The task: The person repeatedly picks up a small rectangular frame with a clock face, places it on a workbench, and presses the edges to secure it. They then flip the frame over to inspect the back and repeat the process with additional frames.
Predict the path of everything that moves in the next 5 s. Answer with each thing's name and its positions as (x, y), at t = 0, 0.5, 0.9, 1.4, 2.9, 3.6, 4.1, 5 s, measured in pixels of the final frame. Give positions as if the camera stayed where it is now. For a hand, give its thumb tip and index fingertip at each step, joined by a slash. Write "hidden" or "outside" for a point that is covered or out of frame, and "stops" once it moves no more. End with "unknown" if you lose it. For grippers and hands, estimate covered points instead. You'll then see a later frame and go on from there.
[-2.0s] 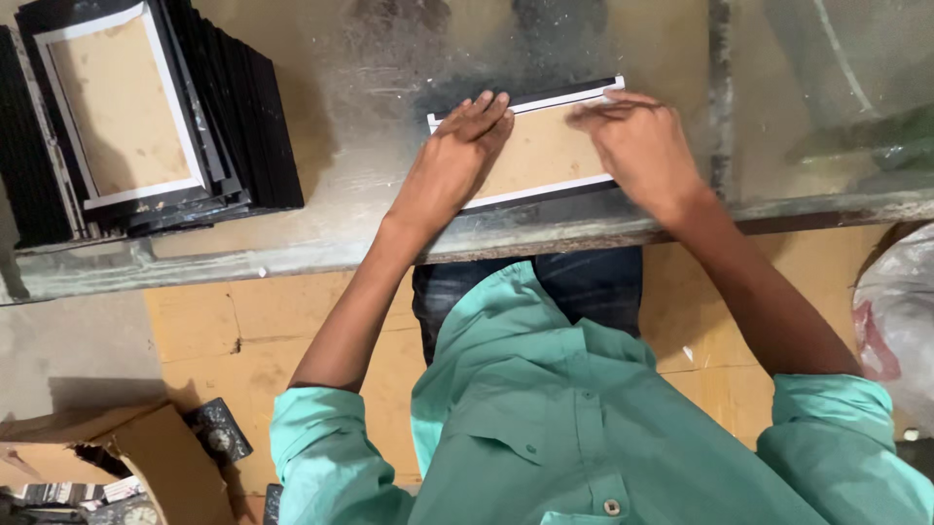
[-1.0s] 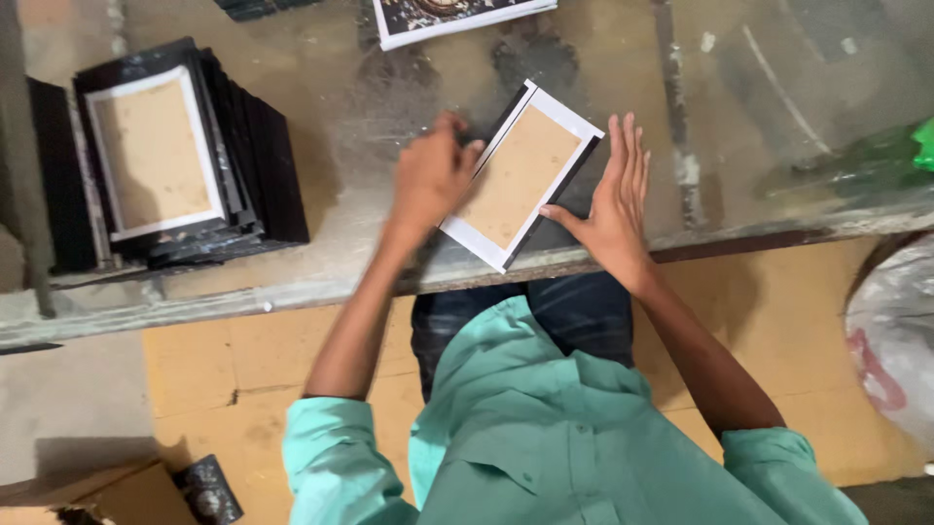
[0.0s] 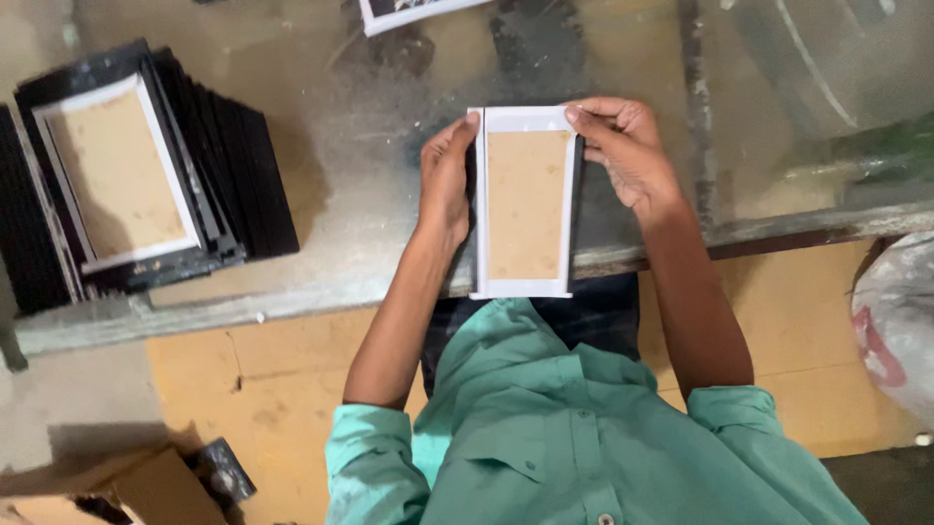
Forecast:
rectangular board with black clock-print cover: (525, 201) (523, 195) (530, 195) (526, 200) (514, 220) (515, 221) (550, 118) (556, 207)
right hand: (573, 112)/(565, 114) (577, 102)/(559, 108) (572, 97)/(558, 117) (549, 135)/(541, 112) (521, 210)/(622, 107) (519, 245)/(620, 130) (574, 207)/(714, 143) (630, 149)/(610, 145)

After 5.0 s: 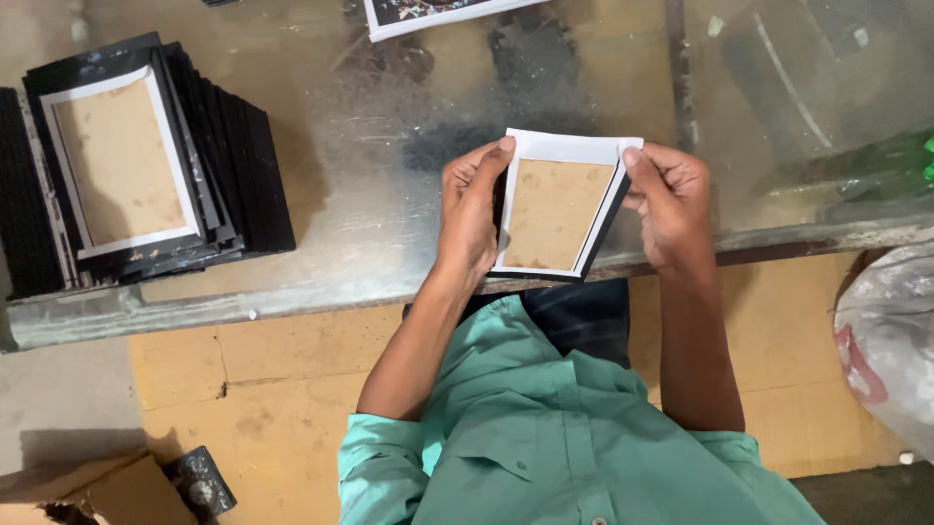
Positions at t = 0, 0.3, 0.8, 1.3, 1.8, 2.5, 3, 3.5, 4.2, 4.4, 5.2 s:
rectangular board with black clock-print cover: (559, 209) (558, 208) (558, 213) (530, 217) (531, 202) (519, 215) (491, 183) (118, 175) stops
rectangular board with black clock-print cover: (441, 9) (441, 9) (441, 9) (441, 9) (441, 9) (441, 9) (441, 9) (441, 9) outside outside outside
left hand: (510, 143)/(534, 150) (513, 145)/(532, 153) (514, 152)/(521, 140) (517, 193)/(526, 141) (524, 54)/(535, 41) (604, 108)/(627, 75) (475, 161)/(469, 136) (320, 169)/(277, 122) outside outside outside
right hand: (631, 154)/(612, 150) (614, 162)/(607, 148) (603, 153)/(597, 135) (559, 175)/(558, 157) (540, 210)/(541, 164) (520, 210)/(635, 114) (531, 257)/(615, 167) (536, 241)/(599, 181) (560, 247)/(601, 208) stops

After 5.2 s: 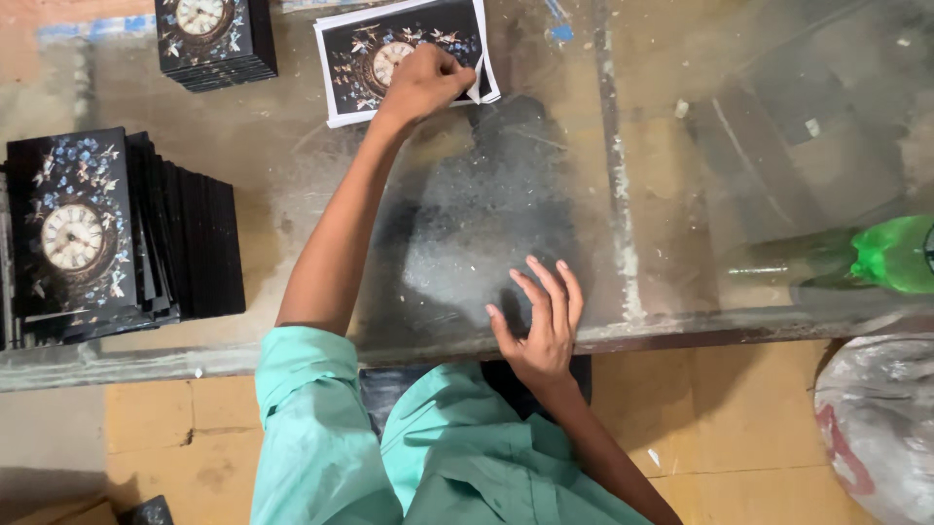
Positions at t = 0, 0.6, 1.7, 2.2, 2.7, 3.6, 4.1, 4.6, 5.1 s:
rectangular board with black clock-print cover: (404, 61) (404, 66) (405, 55) (402, 61) (402, 57) (401, 59) (399, 55) (403, 129) (410, 227)
left hand: (467, 79)/(454, 92) (472, 77)/(460, 94) (478, 74)/(465, 80) (476, 54)/(456, 62) (490, 85)/(459, 58) (476, 85)/(473, 82) (465, 80)/(467, 79) unknown
right hand: (494, 306)/(518, 273) (474, 102)/(479, 93) (499, 90)/(510, 83) (481, 105)/(487, 88) (496, 102)/(492, 90) (503, 107)/(494, 97) (503, 111)/(496, 106) (501, 96)/(502, 70) (469, 246)/(462, 222)

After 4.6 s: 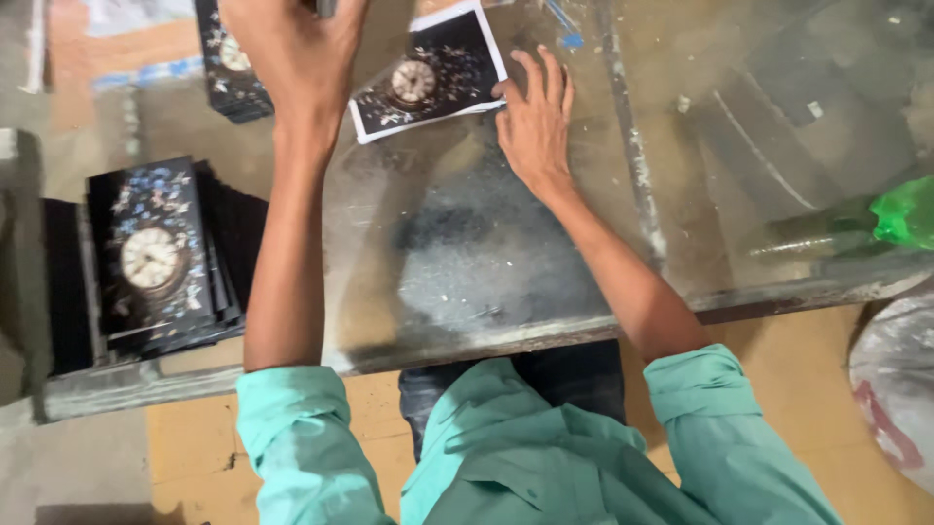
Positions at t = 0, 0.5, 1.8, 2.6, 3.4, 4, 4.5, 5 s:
rectangular board with black clock-print cover: (416, 146) (429, 230) (488, 271) (483, 272) (492, 263) (493, 294) stops
right hand: (503, 110)/(501, 86) (485, 244)/(476, 225) (516, 244)/(510, 232) (513, 278)/(551, 211) (532, 322)/(538, 283) (546, 272)/(533, 247) (515, 284)/(514, 259) (513, 318)/(560, 238)

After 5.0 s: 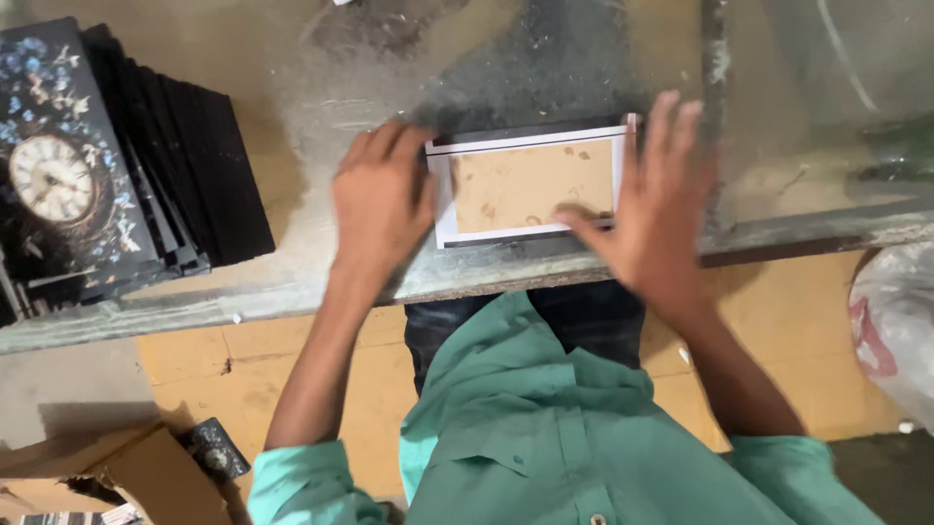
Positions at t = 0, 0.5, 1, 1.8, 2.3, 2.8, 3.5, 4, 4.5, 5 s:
rectangular board with black clock-print cover: (533, 184) (551, 191) (562, 176) (547, 179) (532, 204) (528, 194) (525, 206) (534, 216) (517, 199) (519, 205)
left hand: (430, 170)/(431, 137) (501, 206)/(489, 198) (500, 83)/(535, 92) (508, 86)/(516, 88) (514, 163)/(532, 111) unknown
right hand: (549, 218)/(627, 114) (585, 182)/(670, 90) (634, 75)/(604, 89) (588, 106)/(576, 87) (556, 163)/(562, 114) (538, 185)/(541, 137) (535, 192)/(677, 102) (526, 208)/(651, 90) (520, 202)/(659, 92) (513, 263)/(621, 163)

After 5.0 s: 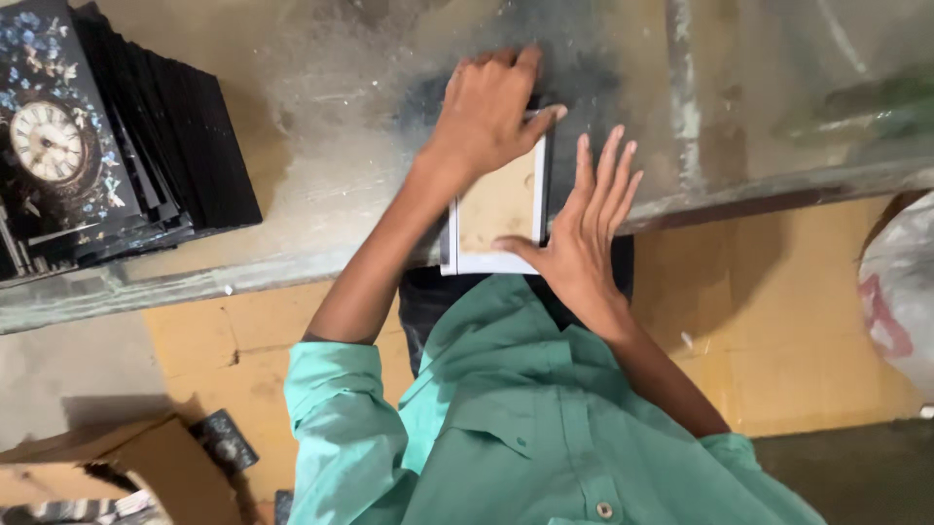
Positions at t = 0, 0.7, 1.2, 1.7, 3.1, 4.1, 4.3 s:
rectangular board with black clock-print cover: (498, 187) (588, 168) (547, 174) (535, 182) (523, 180) (505, 201) (505, 205)
left hand: (561, 103)/(535, 69) (516, 125)/(527, 127) (483, 102)/(521, 112) (495, 116)/(511, 121) (497, 138)/(512, 129) (479, 76)/(487, 56) unknown
right hand: (493, 243)/(591, 143) (602, 159)/(606, 126) (656, 88)/(608, 98) (597, 116)/(592, 111) (576, 117)/(570, 95) (519, 216)/(511, 150) (524, 212)/(530, 158)

